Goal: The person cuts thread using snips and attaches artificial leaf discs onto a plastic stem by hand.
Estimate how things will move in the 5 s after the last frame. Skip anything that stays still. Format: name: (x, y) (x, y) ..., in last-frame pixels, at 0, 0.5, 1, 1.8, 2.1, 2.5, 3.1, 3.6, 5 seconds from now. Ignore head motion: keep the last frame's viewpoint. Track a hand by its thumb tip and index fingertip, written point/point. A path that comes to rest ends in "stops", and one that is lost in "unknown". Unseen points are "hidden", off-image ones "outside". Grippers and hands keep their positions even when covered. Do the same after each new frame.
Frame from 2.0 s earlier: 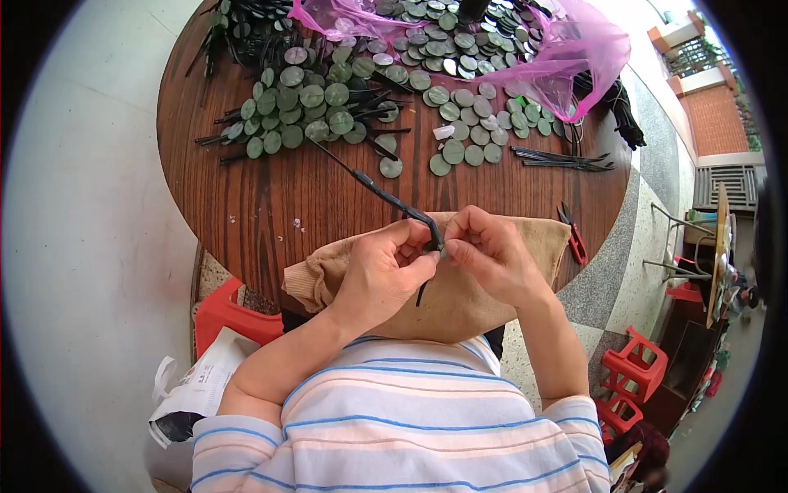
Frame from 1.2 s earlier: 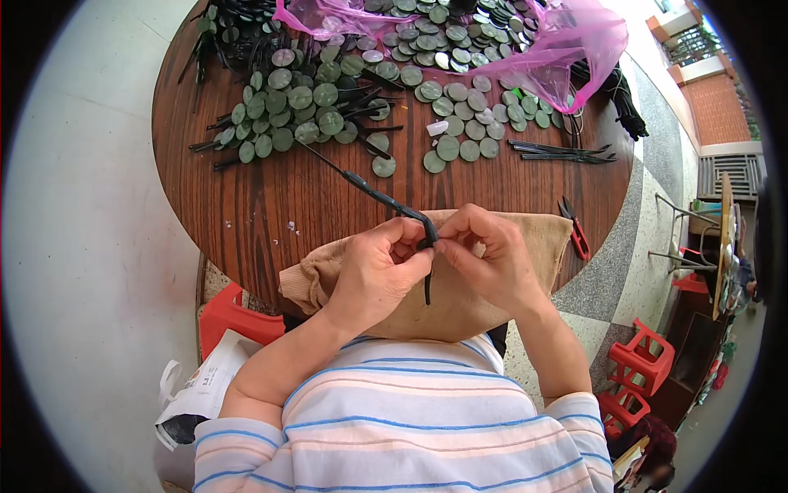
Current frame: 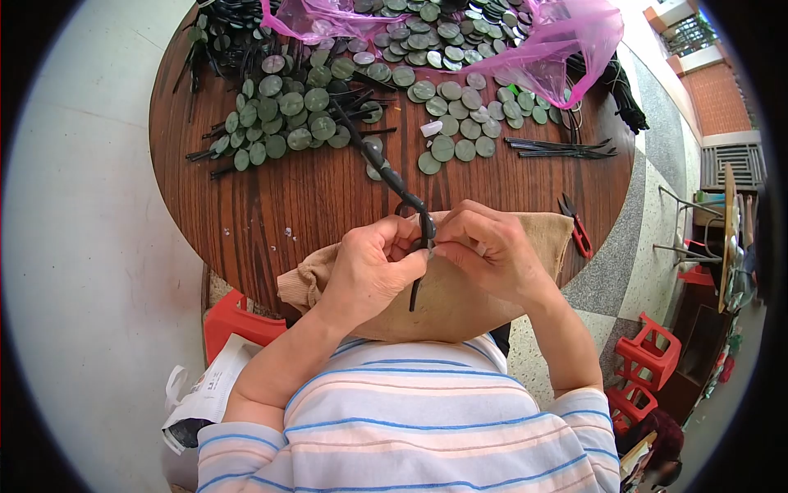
black stem with green leaf discs: (416, 205) (426, 206) (421, 204) (426, 201) (429, 202) (430, 203) (426, 203) (430, 208) (437, 205)
right hand: (443, 252)/(444, 240) (459, 238)/(469, 231) (447, 257)/(443, 238) (457, 266)/(445, 244) (453, 264)/(451, 251) (446, 268)/(448, 261) (489, 246)/(495, 242) (495, 249)/(499, 244) (587, 245)/(596, 214)

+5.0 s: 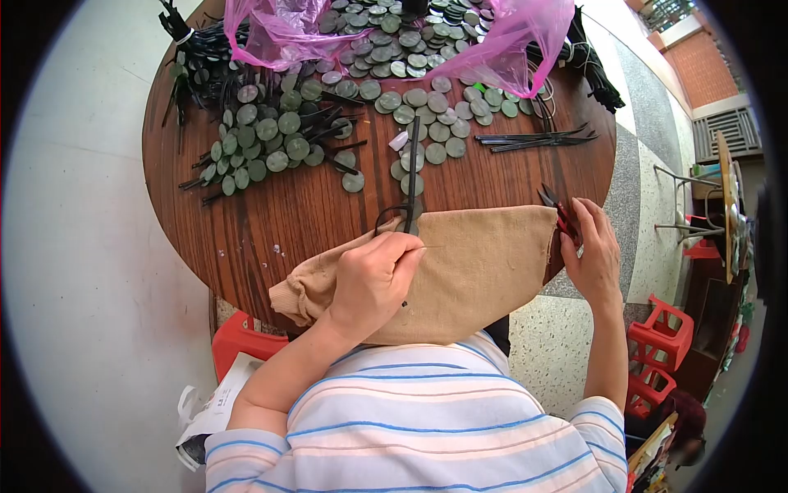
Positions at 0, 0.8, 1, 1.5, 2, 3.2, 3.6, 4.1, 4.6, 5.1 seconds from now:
red-handled thread snips: (561, 217) (547, 241) (485, 268) (454, 276) (455, 277) (448, 275) (444, 271) stops
right hand: (573, 232)/(578, 200) (552, 260)/(539, 240) (489, 288)/(478, 266) (454, 288)/(454, 267) (452, 289)/(453, 277) (445, 285)/(446, 267) (440, 281)/(441, 264) stops

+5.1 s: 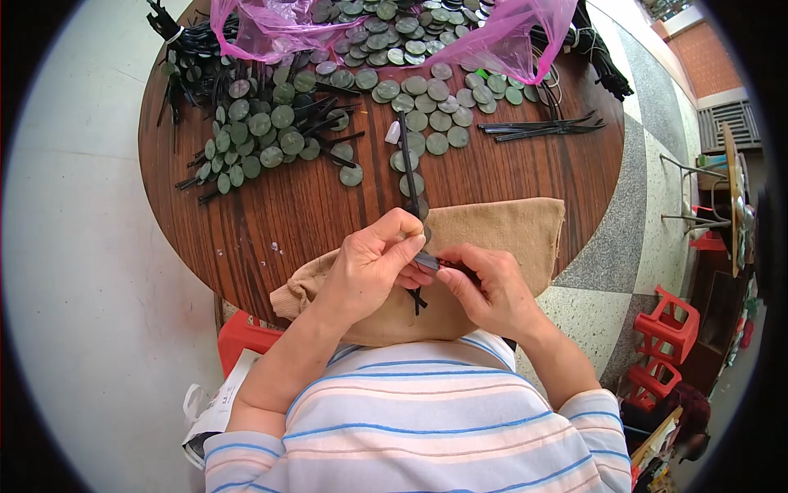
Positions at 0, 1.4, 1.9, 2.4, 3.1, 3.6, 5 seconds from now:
black stem with green leaf discs: (415, 202) (391, 147) (389, 149) (389, 149) (389, 149) (385, 156) (393, 165)
red-handled thread snips: (442, 266) (488, 149) (539, 160) (546, 163) stops
thin pale thread piece: hidden hidden hidden (474, 213) (474, 219) (492, 180) (493, 180)
left hand: (418, 236)/(422, 245) (421, 183)/(419, 183) (454, 192)/(454, 196) (466, 213)/(466, 211) (466, 218)/(463, 215) (376, 214)/(369, 187) (382, 221)/(388, 203)
right hand: (440, 275)/(441, 265) (485, 158)/(495, 136) (539, 170)/(548, 148) (472, 226)/(472, 216) (472, 228)/(476, 219) (513, 199)/(510, 193) (403, 214)/(400, 211)

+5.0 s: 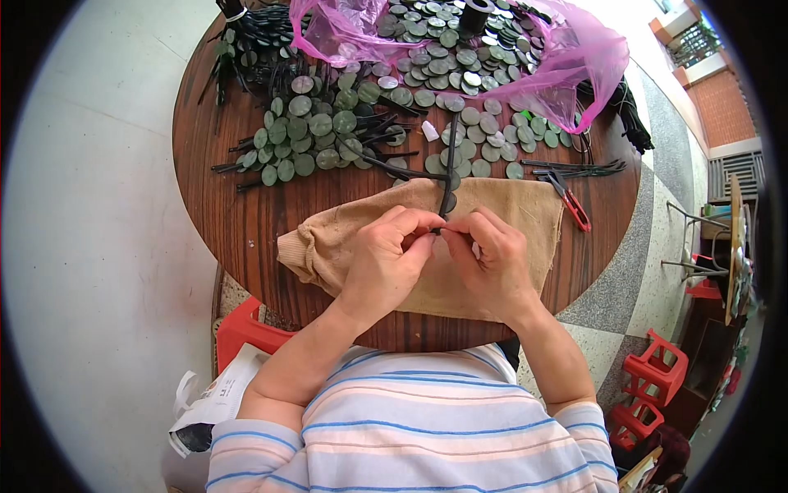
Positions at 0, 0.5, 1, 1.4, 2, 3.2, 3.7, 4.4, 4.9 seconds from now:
black stem with green leaf discs: (448, 189) (456, 192) (461, 194) (471, 192) (467, 201) (466, 201) (468, 201) (462, 203) (468, 199)
left hand: (426, 238)/(435, 222) (453, 238)/(454, 239) (451, 244)/(452, 240) (453, 242)/(460, 228) (448, 250)/(455, 237) (443, 243)/(457, 238) (450, 230)/(467, 220) (453, 221)/(464, 219) (455, 210)/(467, 211)
right hand: (451, 235)/(449, 231) (461, 245)/(463, 244) (468, 244)/(469, 242) (470, 251)/(472, 245) (471, 241)/(473, 240) (465, 247)/(466, 242) (470, 249)/(470, 243) (485, 256)/(486, 252) (490, 254)/(491, 250)

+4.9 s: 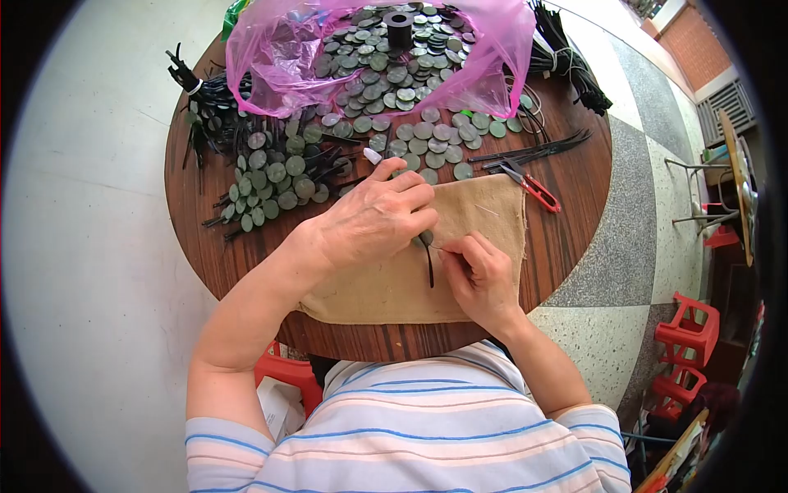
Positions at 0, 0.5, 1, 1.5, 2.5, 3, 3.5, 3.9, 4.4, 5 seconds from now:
black stem with green leaf discs: (412, 210) (379, 217) (378, 261) (394, 269) (405, 274) (409, 277) (407, 275) (411, 273) stops
left hand: (405, 222)/(414, 221) (416, 237)/(421, 234) (408, 259)/(413, 252) (420, 258)/(428, 247) (422, 253)/(431, 242) (426, 253)/(424, 247) (425, 253)/(429, 244) (433, 254)/(434, 245) (431, 251)/(431, 246) (424, 256)/(431, 242)

